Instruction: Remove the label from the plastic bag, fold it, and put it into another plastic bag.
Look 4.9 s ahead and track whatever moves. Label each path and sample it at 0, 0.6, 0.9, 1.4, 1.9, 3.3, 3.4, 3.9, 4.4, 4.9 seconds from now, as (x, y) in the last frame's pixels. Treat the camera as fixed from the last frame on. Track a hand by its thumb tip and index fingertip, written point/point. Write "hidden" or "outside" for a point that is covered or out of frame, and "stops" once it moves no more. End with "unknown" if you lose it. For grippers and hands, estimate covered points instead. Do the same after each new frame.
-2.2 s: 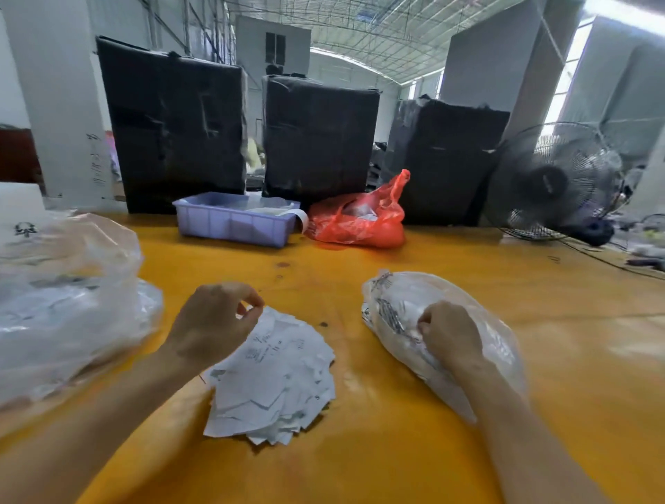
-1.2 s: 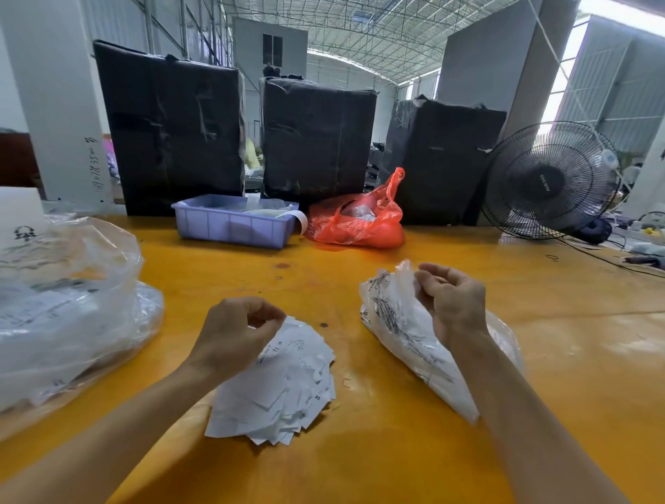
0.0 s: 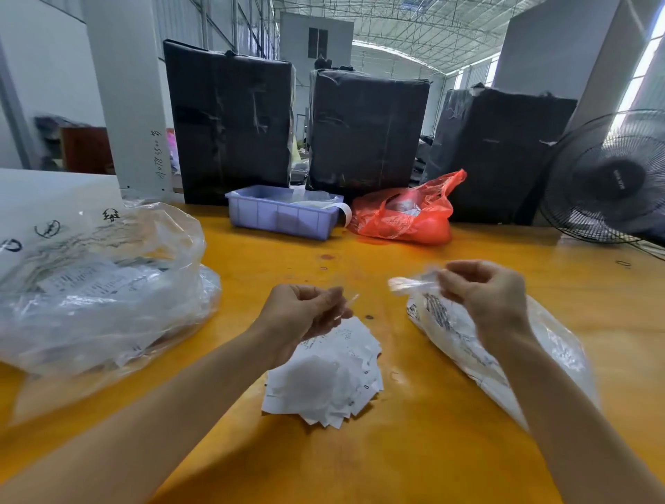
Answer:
small clear plastic sleeve: (341, 307) (327, 292) (299, 282) (304, 278) (325, 300) (341, 318) (341, 318) (340, 327) (328, 327) (347, 323)
white printed label: hidden hidden hidden (317, 345) (361, 310) (368, 306) (367, 307) (355, 325) (328, 329) (348, 322)
left hand: (343, 291)/(346, 306) (345, 295)/(336, 298) (311, 273)/(302, 277) (318, 279)/(310, 282) (334, 294)/(327, 297) (349, 305)/(351, 314) (350, 305)/(354, 313) (359, 312)/(358, 323) (344, 296)/(347, 307) (352, 315)/(345, 320)
right hand: (437, 274)/(441, 268) (394, 278)/(391, 276) (290, 362)/(303, 339) (333, 340)/(346, 354) (363, 308)/(364, 307) (374, 299)/(365, 286) (371, 300)/(363, 288) (352, 316)/(357, 291) (343, 313)/(342, 303) (365, 302)/(364, 299)

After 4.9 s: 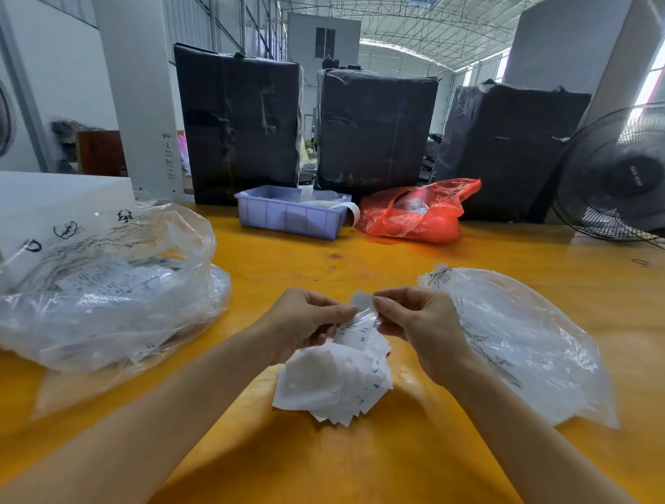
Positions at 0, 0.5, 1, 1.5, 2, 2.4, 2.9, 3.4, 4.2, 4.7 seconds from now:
small clear plastic sleeve: (355, 322) (162, 222) hidden hidden hidden hidden hidden hidden hidden hidden
white printed label: (356, 321) (162, 222) hidden hidden hidden hidden hidden hidden hidden hidden
small clear plastic sleeve: hidden hidden hidden (458, 281) (366, 310) (354, 314) (358, 309) (352, 292) (318, 273) (314, 285)
left hand: (361, 314)/(354, 319) (160, 212)/(149, 222) (123, 253)/(103, 247) (350, 287)/(349, 278) (366, 320)/(368, 303) (353, 296)/(349, 308) (358, 304)/(343, 289) (353, 292)/(353, 295) (331, 281)/(315, 284) (325, 286)/(318, 275)
right hand: (374, 301)/(372, 298) (458, 264)/(452, 262) (468, 331)/(476, 335) (456, 281)/(457, 277) (367, 314)/(364, 317) (365, 325)/(360, 312) (365, 307)/(363, 315) (368, 301)/(365, 305) (314, 361)/(308, 335) (365, 304)/(360, 320)

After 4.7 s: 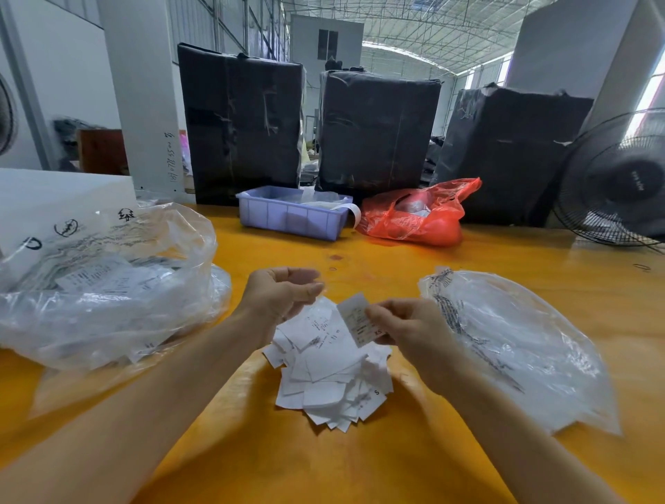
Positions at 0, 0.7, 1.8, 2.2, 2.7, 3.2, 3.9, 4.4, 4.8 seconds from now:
small clear plastic sleeve: (315, 286) (348, 304) (354, 313) (356, 314) (356, 314) (355, 312) (355, 313) (355, 313) (352, 318)
white printed label: (359, 319) (392, 293) (383, 299) (387, 296) (386, 295) (387, 298) (379, 306) (374, 310) (355, 317)
left hand: (326, 287)/(319, 276) (356, 293)/(359, 306) (363, 310)/(363, 307) (363, 303)/(365, 308) (363, 303)/(364, 308) (361, 302)/(362, 307) (361, 306)/(363, 308) (362, 309)/(358, 307) (372, 317)/(365, 312)
right hand: (366, 306)/(361, 322) (384, 298)/(398, 277) (371, 301)/(379, 296) (376, 296)/(383, 292) (375, 297)/(382, 294) (374, 297)/(382, 296) (366, 309)/(372, 305) (365, 314)/(372, 292) (369, 312)/(364, 289)

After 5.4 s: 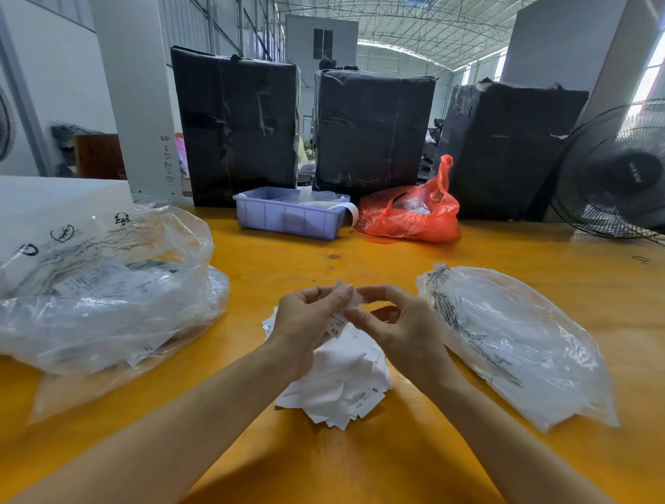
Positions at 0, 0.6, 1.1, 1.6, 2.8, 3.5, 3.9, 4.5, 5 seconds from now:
small clear plastic sleeve: (340, 310) (351, 309) (144, 225) hidden hidden hidden hidden hidden hidden
white printed label: (340, 311) (352, 307) (144, 225) hidden hidden hidden hidden hidden hidden
small clear plastic sleeve: hidden hidden hidden hidden (481, 328) (372, 304) (356, 307) (361, 307) (315, 294)
left hand: (353, 287)/(347, 291) (353, 309)/(346, 315) (154, 224)/(140, 228) (129, 256)/(105, 248) (342, 310)/(343, 293) (372, 287)/(378, 314) (345, 295)/(343, 297) (363, 316)/(356, 305) (323, 292)/(314, 288)
right hand: (344, 310)/(352, 290) (371, 299)/(372, 295) unknown

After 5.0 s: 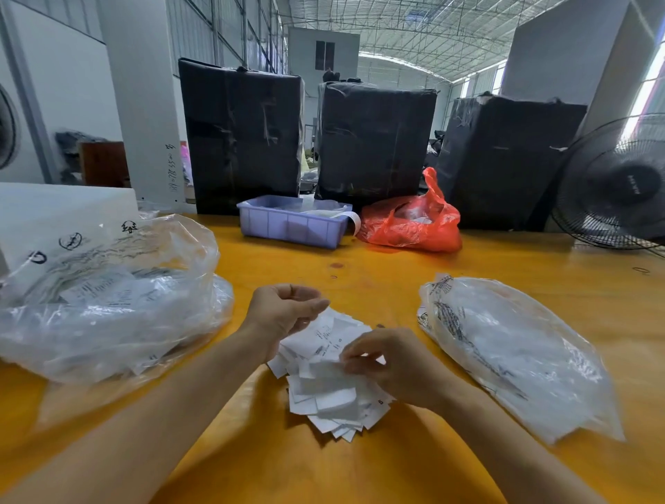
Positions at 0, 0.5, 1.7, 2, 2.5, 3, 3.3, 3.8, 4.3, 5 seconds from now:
small clear plastic sleeve: (320, 303) (327, 301) (357, 324) (360, 327) (358, 325) (357, 324) (355, 324) (359, 326) (357, 328) (353, 327)
white printed label: (330, 368) (359, 331) (382, 306) (384, 307) (381, 312) (389, 304) (382, 312) (389, 306) (380, 316) (378, 323)
left hand: (328, 301)/(318, 297) (337, 295)/(326, 299) (368, 327)/(363, 326) (370, 332)/(365, 331) (368, 327)/(367, 324) (364, 322)/(365, 323) (361, 323)/(365, 324) (363, 328)/(367, 327) (364, 332)/(364, 331) (360, 324)/(357, 319)
right hand: (344, 359)/(337, 353) (360, 325)/(358, 334) (365, 313)/(372, 309) (368, 309)/(377, 310) (366, 315)/(377, 317) (371, 307)/(383, 309) (367, 315)/(378, 317) (373, 309)/(383, 308) (369, 320)/(372, 323) (371, 333)/(377, 323)

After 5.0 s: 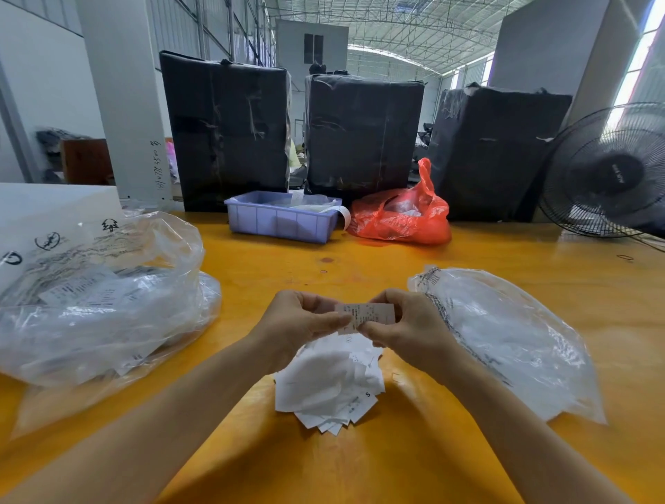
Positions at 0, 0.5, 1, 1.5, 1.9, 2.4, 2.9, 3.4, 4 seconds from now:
white printed label: (366, 316) (376, 295) (375, 299) (381, 294) (381, 295) (377, 300) (371, 309) (364, 316) (343, 327)
left hand: (347, 317)/(345, 313) (347, 312)/(347, 311) (345, 312)/(346, 310) (343, 310)/(347, 311) (342, 308)/(347, 310) (343, 305)/(346, 309) (343, 303)/(347, 302) (354, 319)/(353, 315) (358, 320)/(355, 321)
right hand: (359, 326)/(364, 315) (369, 295)/(374, 298) (369, 296)/(373, 300) (376, 293)/(379, 299) (374, 293)/(379, 300) (371, 298)/(377, 305) (364, 314)/(371, 315) (361, 323)/(361, 304) (360, 306)/(361, 286)

